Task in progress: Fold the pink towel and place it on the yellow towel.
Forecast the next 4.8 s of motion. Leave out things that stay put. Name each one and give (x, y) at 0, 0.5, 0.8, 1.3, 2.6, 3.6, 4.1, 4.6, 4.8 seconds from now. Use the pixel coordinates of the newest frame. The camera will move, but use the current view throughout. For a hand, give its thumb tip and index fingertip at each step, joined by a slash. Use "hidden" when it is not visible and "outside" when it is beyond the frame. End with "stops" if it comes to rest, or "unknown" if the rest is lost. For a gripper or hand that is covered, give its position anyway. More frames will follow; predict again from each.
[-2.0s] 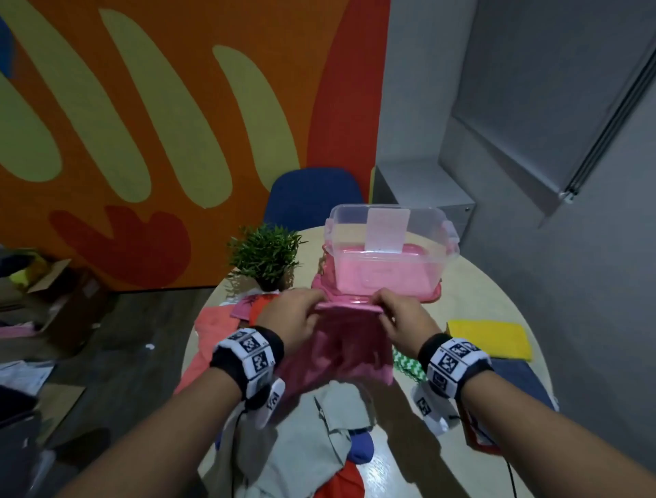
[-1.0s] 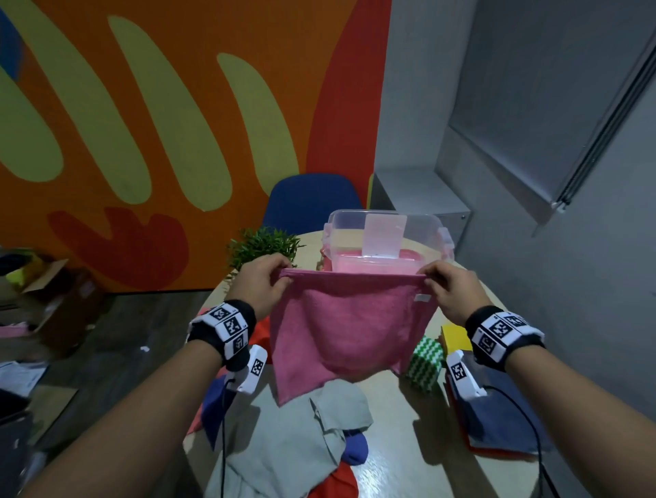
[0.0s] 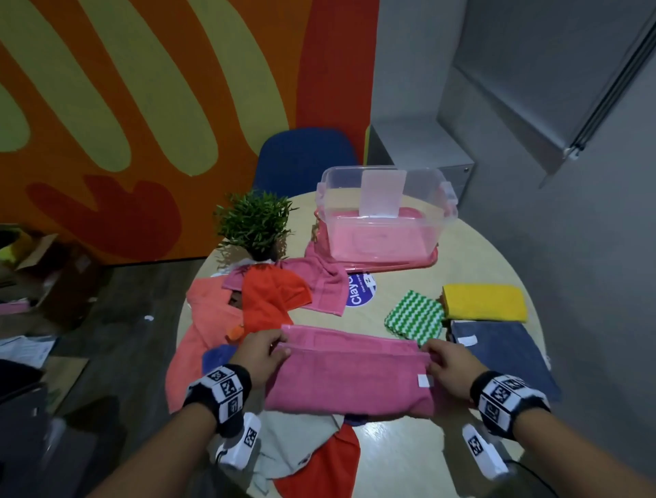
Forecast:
pink towel: (351, 374) (347, 365) (344, 367) (347, 352) (413, 304) (402, 399) (401, 408) (412, 426) (413, 425)
left hand: (286, 347)/(286, 342) (287, 325)/(291, 320) (290, 331)/(291, 328) (291, 312)/(292, 305) (373, 271)/(373, 263) (367, 414)/(377, 410) (372, 441)/(378, 431) (377, 437)/(391, 397) (375, 442)/(390, 397)
right hand: (426, 362)/(422, 364) (415, 351)/(401, 335) (407, 355)/(396, 338) (407, 345)/(408, 339) (451, 272)/(455, 254) (443, 413)/(437, 410) (441, 445)/(433, 444) (453, 466)/(448, 461) (453, 468)/(448, 458)

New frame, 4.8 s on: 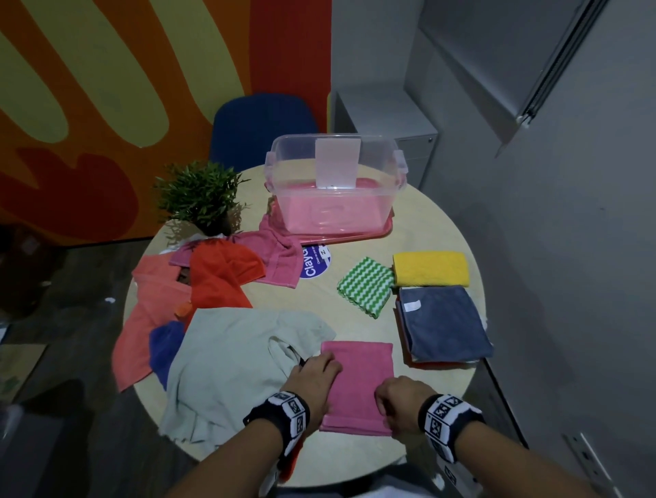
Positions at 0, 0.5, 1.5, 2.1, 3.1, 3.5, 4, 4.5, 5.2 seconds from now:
pink towel: (359, 386) (355, 390) (354, 390) (354, 387) (350, 384) (351, 383) (351, 376) (348, 377) (370, 292)
left hand: (323, 404)/(339, 362) (325, 362)/(335, 347) (316, 385)/(331, 383) (331, 405)/(333, 388) (311, 403)/(337, 356) (307, 406)/(331, 353) (318, 389)/(332, 346) (314, 380)/(324, 343) (336, 282)/(330, 273)
right hand: (393, 421)/(388, 413) (390, 390)/(372, 350) (385, 390)/(384, 378) (384, 404)/(383, 399) (369, 401)/(360, 358) (376, 409)/(371, 356) (379, 390)/(375, 347) (373, 393)/(375, 359) (397, 295)/(399, 271)

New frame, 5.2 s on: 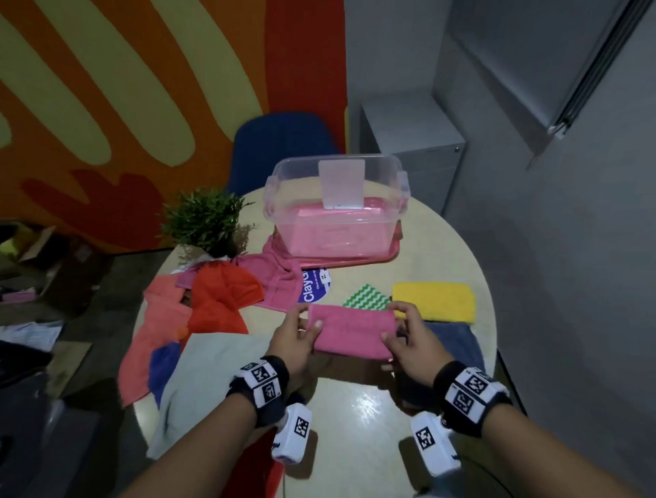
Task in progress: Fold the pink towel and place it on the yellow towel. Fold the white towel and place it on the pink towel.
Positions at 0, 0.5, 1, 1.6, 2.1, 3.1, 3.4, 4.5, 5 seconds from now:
pink towel: (352, 332) (434, 293) (433, 293) (434, 298) (430, 300) (438, 301) stops
white towel: (210, 380) (210, 380) (210, 380) (210, 380) (210, 380) (247, 387) (232, 387) (236, 309) (202, 271)
left hand: (319, 318)/(315, 308) (398, 308)/(412, 282) (398, 308)/(406, 282) (410, 306)/(411, 282) (406, 313)/(412, 284) (252, 356)/(255, 355) (255, 414)/(257, 374) (115, 241)/(138, 229) outside
right hand: (381, 336)/(385, 310) (467, 302)/(461, 288) (466, 297)/(455, 277) (462, 315)/(447, 279) (457, 317)/(444, 283) (335, 359)/(331, 354) (290, 398)/(285, 396) (363, 186)/(344, 177) (385, 134)/(366, 126)

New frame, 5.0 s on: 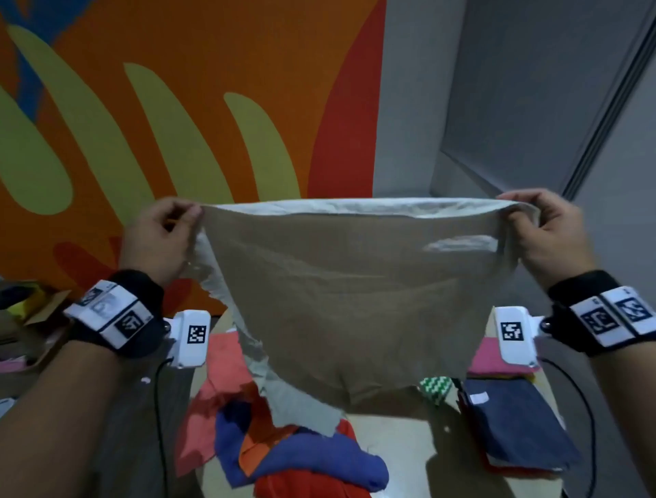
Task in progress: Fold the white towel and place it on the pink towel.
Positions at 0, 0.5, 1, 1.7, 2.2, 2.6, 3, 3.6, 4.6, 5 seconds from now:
white towel: (354, 303) (340, 259) (335, 347) (332, 406) (329, 413) (328, 406) (325, 398) (320, 367) (328, 353) (333, 375)
left hand: (199, 208)/(207, 211) (174, 121)/(179, 128) (232, 226)/(234, 232) (241, 456)/(242, 458) (236, 414)/(242, 414) (250, 359)/(225, 366) (232, 361)/(234, 365) (207, 335)/(212, 337) (240, 300)/(241, 307) (339, 318)/(346, 319)
right hand: (508, 207)/(497, 201) (530, 146)/(528, 141) (465, 238)/(464, 235) (448, 430)/(432, 432) (421, 419)/(418, 421) (418, 367)/(424, 354) (412, 351)/(413, 354) (426, 320)/(435, 323) (413, 305)/(413, 299) (348, 316)/(351, 313)

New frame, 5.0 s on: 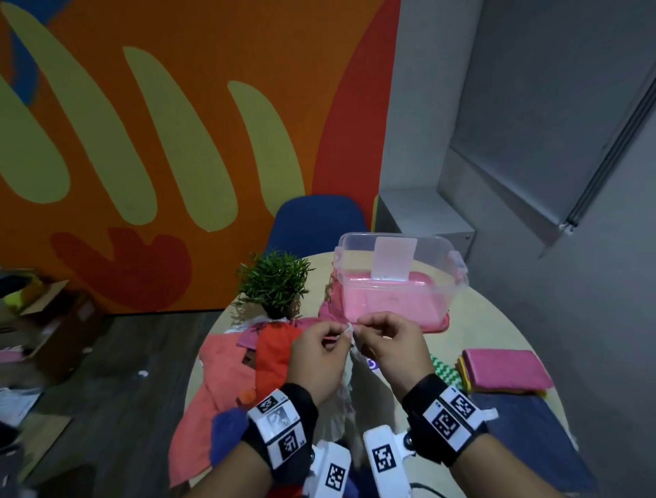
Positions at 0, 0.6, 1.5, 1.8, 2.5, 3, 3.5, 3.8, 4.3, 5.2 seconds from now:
white towel: (340, 400) (378, 409) (393, 325) (391, 363) (407, 443) (395, 310) (406, 481) (409, 468) (394, 450) (398, 458)
left hand: (346, 332)/(353, 333) (335, 380)/(371, 343) (343, 303)/(341, 309) (328, 303)/(332, 301) (328, 381)/(328, 388) (314, 299)/(317, 308) (340, 481)/(336, 485) (351, 467)/(352, 425) (335, 427)/(350, 421) (366, 468)/(362, 420)
right hand: (356, 330)/(359, 326) (406, 360)/(403, 347) (460, 321)/(463, 312) (455, 307)/(457, 293) (451, 365)/(455, 367) (466, 306)/(464, 309) (466, 468)/(475, 480) (471, 443)/(468, 447) (457, 424)/(456, 411) (419, 492)/(436, 442)

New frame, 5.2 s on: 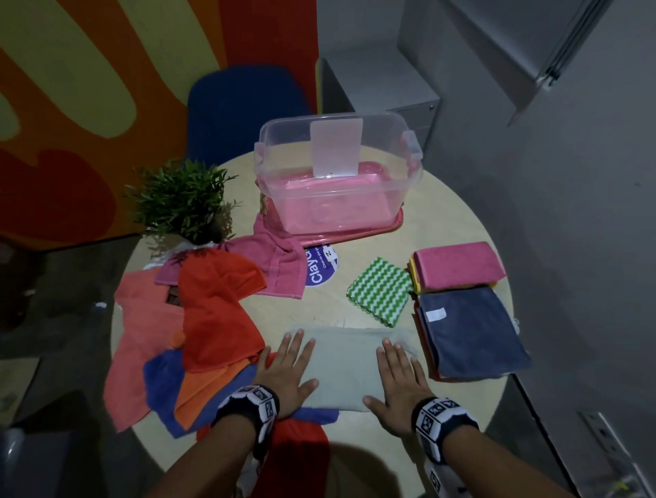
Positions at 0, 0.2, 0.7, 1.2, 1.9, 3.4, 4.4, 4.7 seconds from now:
white towel: (346, 368) (347, 367) (346, 367) (346, 366) (334, 352) (364, 430) (375, 394) (369, 382)
left hand: (314, 382)/(309, 338) (317, 380)/(313, 338) (318, 380)/(312, 338) (299, 395)/(308, 369) (342, 342)/(326, 299) (307, 450)/(329, 453) (345, 381)/(327, 369) (336, 389)/(333, 368)
right hand: (366, 394)/(384, 346) (366, 393)/(389, 346) (365, 414)/(381, 374) (366, 415)/(379, 346) (340, 336)/(345, 340) (413, 443)/(400, 445) (402, 404)/(405, 375) (404, 390)/(403, 374)

